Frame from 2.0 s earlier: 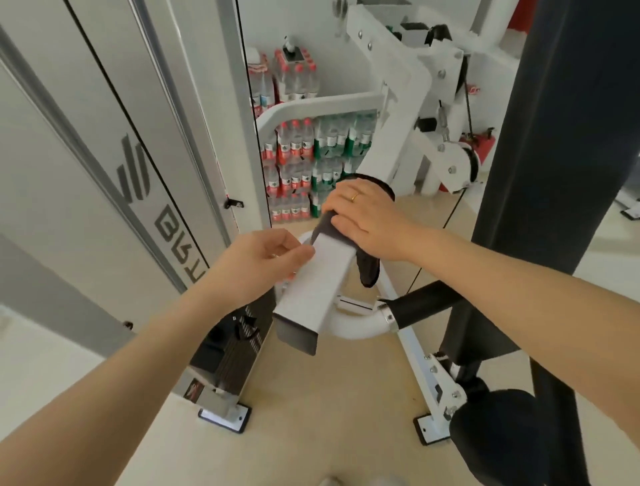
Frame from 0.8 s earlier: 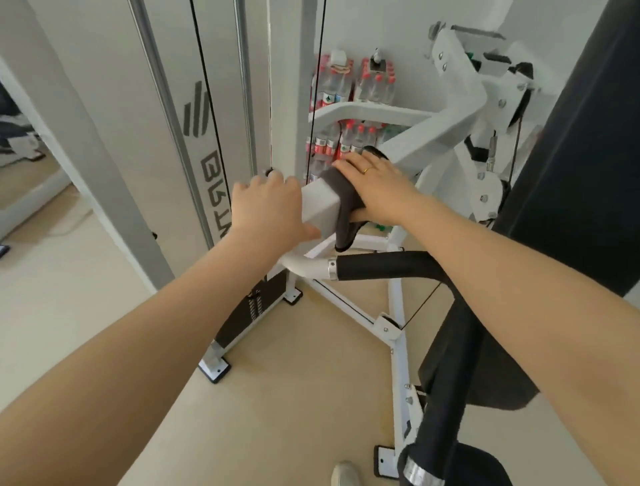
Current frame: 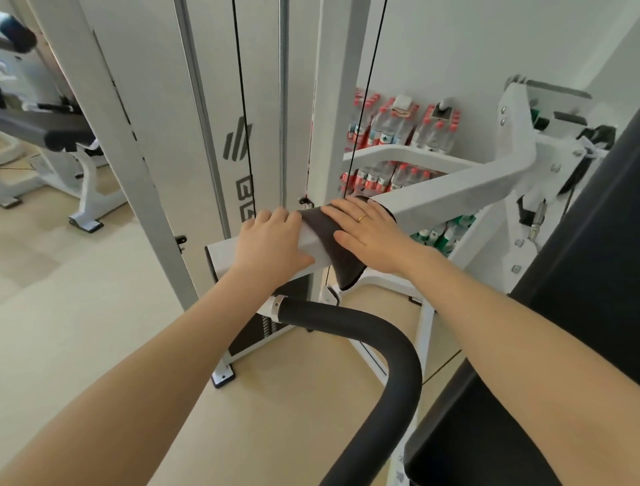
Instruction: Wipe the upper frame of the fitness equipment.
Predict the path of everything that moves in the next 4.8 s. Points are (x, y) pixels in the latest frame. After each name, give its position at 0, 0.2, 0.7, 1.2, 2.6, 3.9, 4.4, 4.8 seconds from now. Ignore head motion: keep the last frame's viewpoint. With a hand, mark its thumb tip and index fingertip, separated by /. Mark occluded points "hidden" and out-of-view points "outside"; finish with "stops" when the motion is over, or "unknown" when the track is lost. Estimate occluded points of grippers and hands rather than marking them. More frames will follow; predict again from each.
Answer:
dark gray cleaning cloth: (343, 238) (399, 217) (429, 207) (434, 202) (505, 163) (513, 154) (487, 175) (406, 206)
left hand: (313, 247)/(302, 210) (338, 246)/(322, 206) (413, 211)/(395, 178) (427, 211)/(403, 195) (469, 191)/(468, 162) (467, 192)/(471, 162) (424, 211)/(419, 166) (333, 243)/(334, 201)
right hand: (336, 228)/(324, 201) (397, 210)/(396, 187) (422, 184)/(411, 182) (423, 183)/(414, 181) (501, 154)/(510, 149) (506, 148)/(525, 145) (479, 171)/(515, 175) (384, 200)/(426, 211)

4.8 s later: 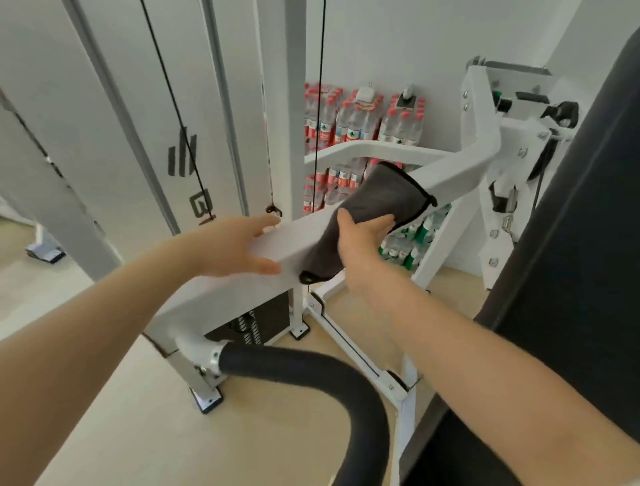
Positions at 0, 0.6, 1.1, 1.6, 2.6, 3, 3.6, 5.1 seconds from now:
dark gray cleaning cloth: (368, 212) (330, 239) (283, 265) (187, 296) (325, 243) (284, 254) (301, 240) (218, 256)
left hand: (284, 268)/(284, 218) (255, 270)/(244, 231) (214, 275)/(225, 248) (120, 282)/(124, 251) (200, 243)/(221, 241) (229, 219)/(221, 232) (319, 179)/(340, 202) (281, 220)/(310, 220)
right hand: (342, 208)/(391, 215) (303, 236)/(317, 230) (243, 236)/(253, 232) (136, 286)/(161, 272) (300, 208)/(308, 216) (277, 219)/(292, 210) (289, 225)/(325, 191) (208, 249)/(218, 275)

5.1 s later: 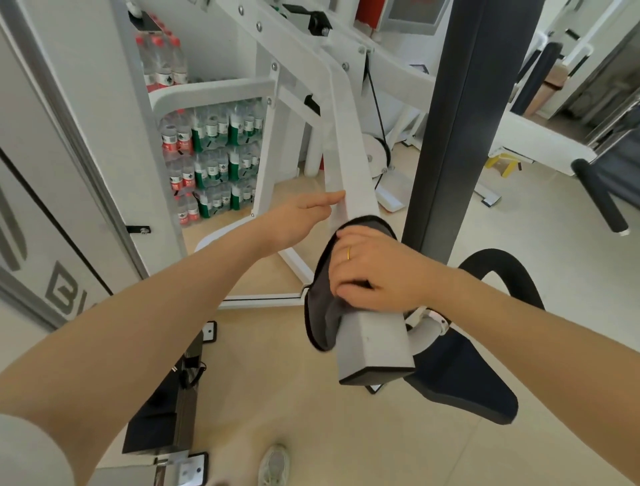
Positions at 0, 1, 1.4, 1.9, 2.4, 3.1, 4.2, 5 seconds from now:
dark gray cleaning cloth: (338, 279) (345, 195) (334, 164) (330, 131) (328, 107) (328, 113) (345, 228) (352, 318)
left hand: (325, 210)/(344, 193) (316, 154)/(345, 151) (318, 125)/(350, 112) (312, 95)/(339, 86) (302, 81)/(330, 67) (311, 83)/(332, 61) (303, 159)/(339, 147) (352, 256)/(374, 232)
right hand: (333, 280)/(346, 294) (338, 201)/(353, 170) (334, 169)/(345, 140) (331, 136)/(332, 106) (331, 109)/(333, 84) (330, 115)/(326, 92) (332, 221)/(325, 229) (354, 311)/(322, 288)

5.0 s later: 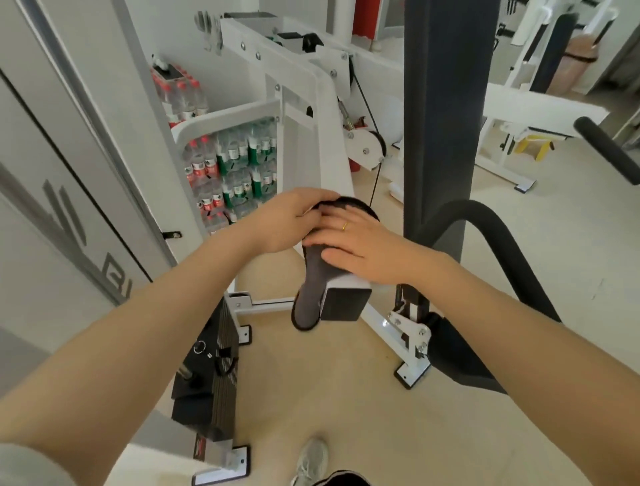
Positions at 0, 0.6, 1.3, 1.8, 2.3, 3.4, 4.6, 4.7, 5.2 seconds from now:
dark gray cleaning cloth: (322, 259) (358, 292) (362, 289) (377, 285) (501, 463) outside (602, 125) (592, 134) (582, 137)
left hand: (319, 209)/(339, 191) (349, 275)/(352, 236) (363, 306)/(342, 249) (369, 307)/(343, 284) (467, 411)/(470, 381) outside (588, 100)/(576, 84) (575, 111)/(563, 103) (580, 103)/(571, 105)
right hand: (317, 247)/(299, 240) (410, 289)/(370, 251) (374, 288)/(377, 273) (392, 284)/(381, 280) (502, 461)/(471, 420) outside (613, 119)/(605, 113) (598, 133)/(584, 116) (586, 136)/(579, 123)

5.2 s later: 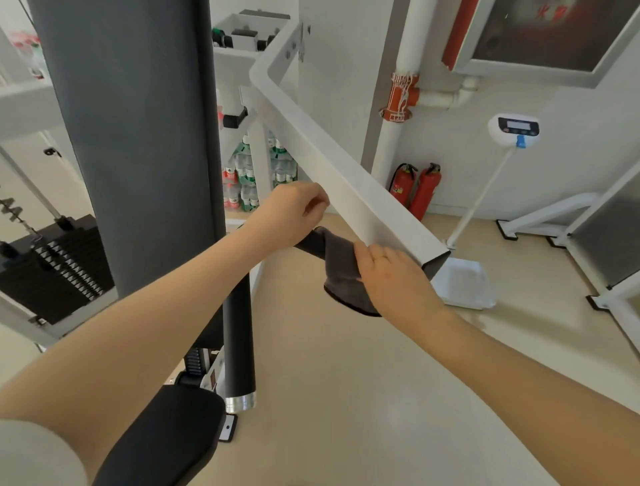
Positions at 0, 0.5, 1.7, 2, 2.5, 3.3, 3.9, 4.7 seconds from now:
dark gray cleaning cloth: (348, 273) (395, 230) (370, 187) (413, 234) (383, 207) (387, 212) (359, 177) (337, 151)
left hand: (320, 199)/(324, 199) (399, 202)/(381, 209) (362, 229)/(347, 244) (359, 230)/(349, 243) (417, 222)/(385, 235) (437, 237)/(397, 241) (416, 210)/(380, 202) (382, 202)/(359, 187)
right hand: (361, 278)/(358, 245) (399, 190)/(404, 188) (369, 194)/(347, 214) (422, 239)/(394, 251) (382, 206)/(352, 213) (384, 196)/(352, 204) (359, 174)/(354, 149) (335, 156)/(336, 137)

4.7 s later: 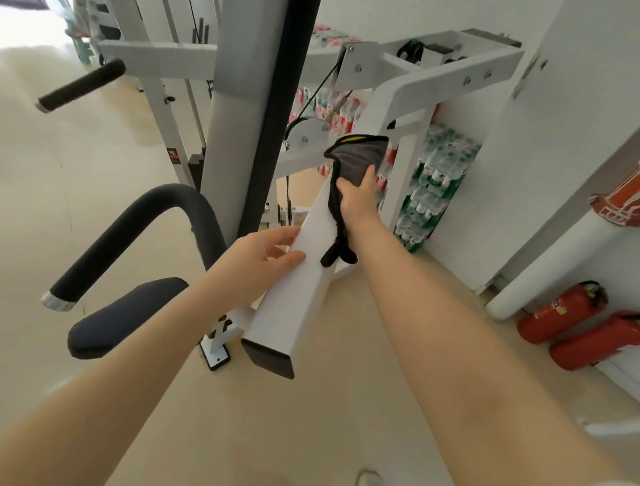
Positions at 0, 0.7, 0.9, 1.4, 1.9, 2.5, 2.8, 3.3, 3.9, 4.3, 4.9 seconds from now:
dark gray cleaning cloth: (354, 180) (341, 185) (330, 215) (329, 207) (353, 182) (378, 124) (375, 137) (394, 98) (389, 99) (426, 79) (422, 80)
left hand: (305, 248)/(308, 220) (306, 250)/(303, 238) (305, 250)/(299, 243) (319, 253)/(308, 227) (357, 201)/(328, 185) (373, 169)/(346, 156) (385, 140)/(365, 134) (390, 118)/(366, 114) (396, 103)/(385, 96) (401, 96)/(396, 76) (407, 93)/(389, 88)
right hand: (335, 181)/(371, 167) (334, 170)/(342, 149) (302, 194)/(298, 206) (314, 189)/(312, 204) (349, 170)/(327, 169) (376, 103)/(364, 99) (376, 124)/(357, 120) (399, 79)/(385, 78) (388, 102)/(383, 81) (432, 83)/(438, 68) (425, 65)/(413, 68)

